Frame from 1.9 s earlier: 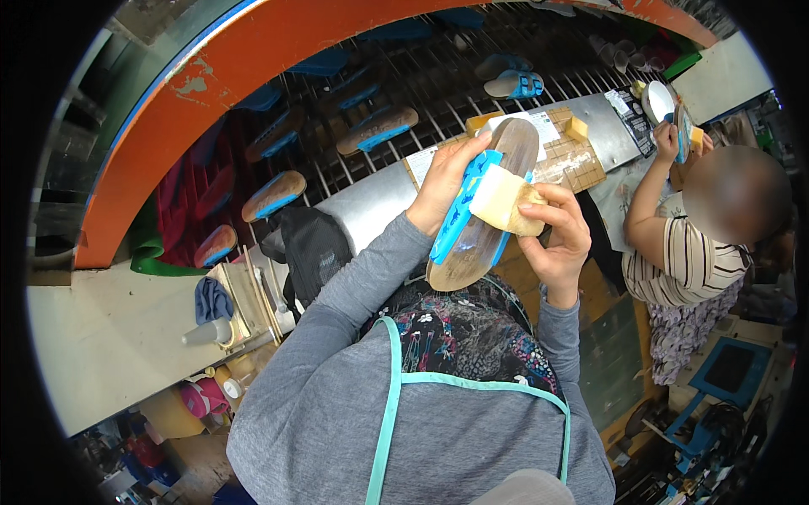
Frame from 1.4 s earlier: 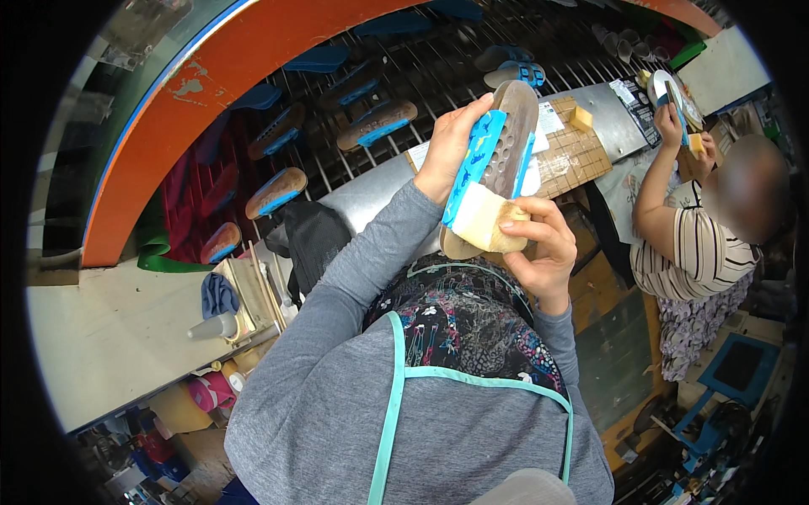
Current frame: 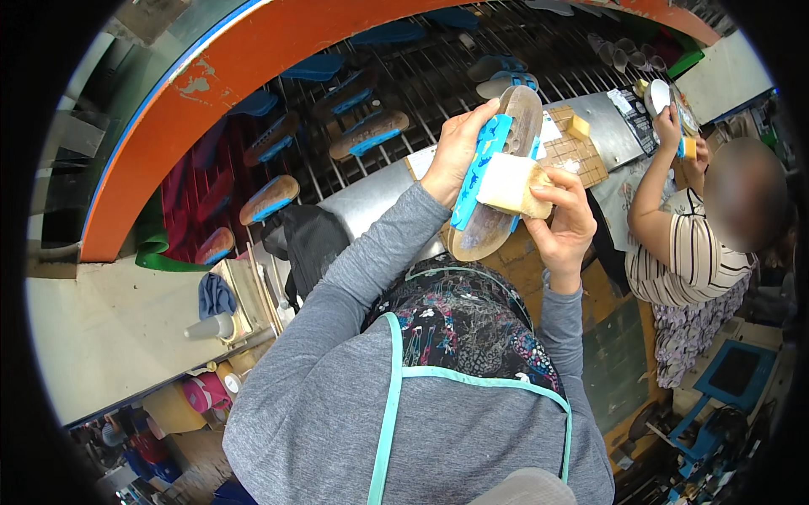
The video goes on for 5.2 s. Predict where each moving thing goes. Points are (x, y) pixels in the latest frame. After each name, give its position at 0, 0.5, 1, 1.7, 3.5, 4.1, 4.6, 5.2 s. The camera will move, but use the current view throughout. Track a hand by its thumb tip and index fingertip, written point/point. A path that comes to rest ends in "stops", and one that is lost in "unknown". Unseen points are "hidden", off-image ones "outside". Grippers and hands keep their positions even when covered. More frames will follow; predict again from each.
yellow sponge: (514, 186) (496, 211) (482, 237) (499, 199) (504, 220) (541, 147) (582, 206) (582, 212)
blue-strapped sandal with brown sole: (494, 174) (495, 161) (485, 138) (440, 107) (463, 132) (493, 189) (431, 118) (423, 98)
left hand: (493, 100)/(506, 120) (490, 91)/(502, 116) (462, 65)/(481, 87) (378, 66)/(413, 66) (417, 73)/(468, 76) (483, 135)/(498, 153) (406, 111)/(411, 121) (422, 118)/(420, 125)
right hand: (526, 215)/(532, 188) (513, 236)/(510, 211) (501, 256)/(498, 233) (501, 226)/(521, 202) (508, 247)/(518, 225) (533, 171)/(549, 144) (579, 219)/(595, 206) (579, 225)/(594, 214)

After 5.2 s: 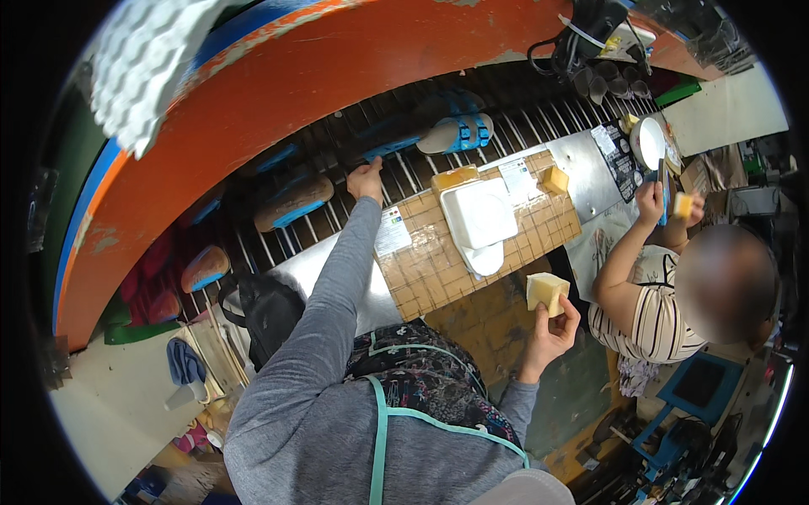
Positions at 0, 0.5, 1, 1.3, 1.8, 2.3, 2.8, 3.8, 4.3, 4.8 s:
yellow sponge: (546, 293) (538, 316) (497, 278) (495, 279) (500, 349) (515, 367) (518, 360) (501, 372) (472, 393) (457, 359)
blue-strapped sandal with brown sole: (455, 134) (470, 125) (390, 278) (386, 289) (477, 412) (487, 436) (488, 442) (515, 425) (520, 413) (475, 422)
left hand: (382, 157)/(380, 163) (462, 121)/(455, 120) (386, 276)/(381, 280) (389, 292)/(384, 269) (401, 288)/(458, 288) (424, 320)/(468, 313) (427, 322)/(473, 318) (461, 296)/(505, 297) (470, 281)/(524, 276) (391, 267)/(463, 247)
right hand: (541, 306)/(559, 297) (533, 327)/(550, 321) (493, 293)/(505, 279) (493, 288)/(502, 275) (497, 371)/(517, 372) (505, 385)/(531, 392) (511, 378)/(537, 381) (501, 387)/(514, 392) (486, 402)/(489, 408) (464, 377)/(480, 370)

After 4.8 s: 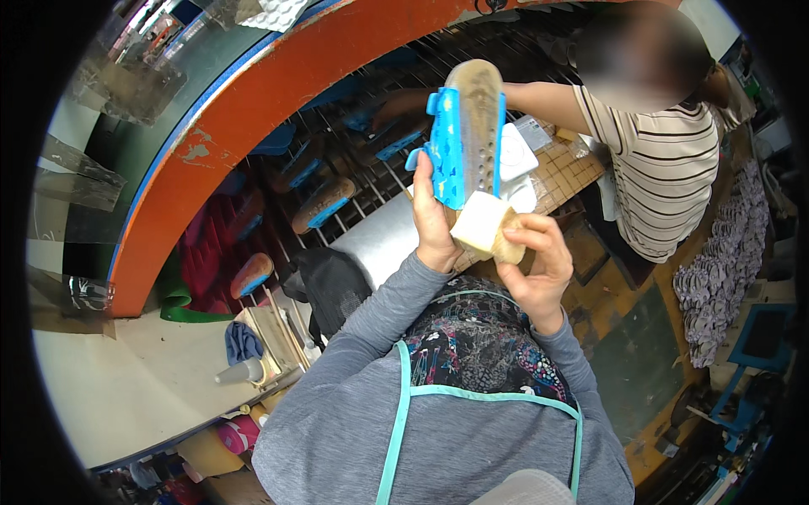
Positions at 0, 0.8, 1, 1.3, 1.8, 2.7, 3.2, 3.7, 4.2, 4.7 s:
yellow sponge: (488, 229) (476, 224) (487, 220) (467, 217) (474, 225) (530, 216) (529, 209) (503, 214) (500, 198) (498, 205)
blue-strapped sandal with brown sole: (470, 149) (424, 144) (424, 146) (422, 141) (443, 140) (409, 164) (440, 202) (471, 219) (470, 228) (469, 228)
left hand: (416, 153)/(468, 137) (374, 163)/(411, 137) (375, 161)/(406, 138) (376, 153)/(409, 129) (397, 142)/(434, 126) (291, 223)/(322, 166) (409, 147)/(443, 147) (460, 150)/(478, 172) (463, 160)/(486, 167) (467, 157)/(487, 172)
right hand: (502, 257)/(508, 227) (473, 248)/(496, 226) (485, 239)/(506, 219) (474, 248)/(484, 224) (485, 251)/(487, 228) (531, 230)/(534, 215) (537, 228)/(544, 202) (518, 242)/(513, 213) (515, 224)/(514, 195) (518, 233)/(511, 205)

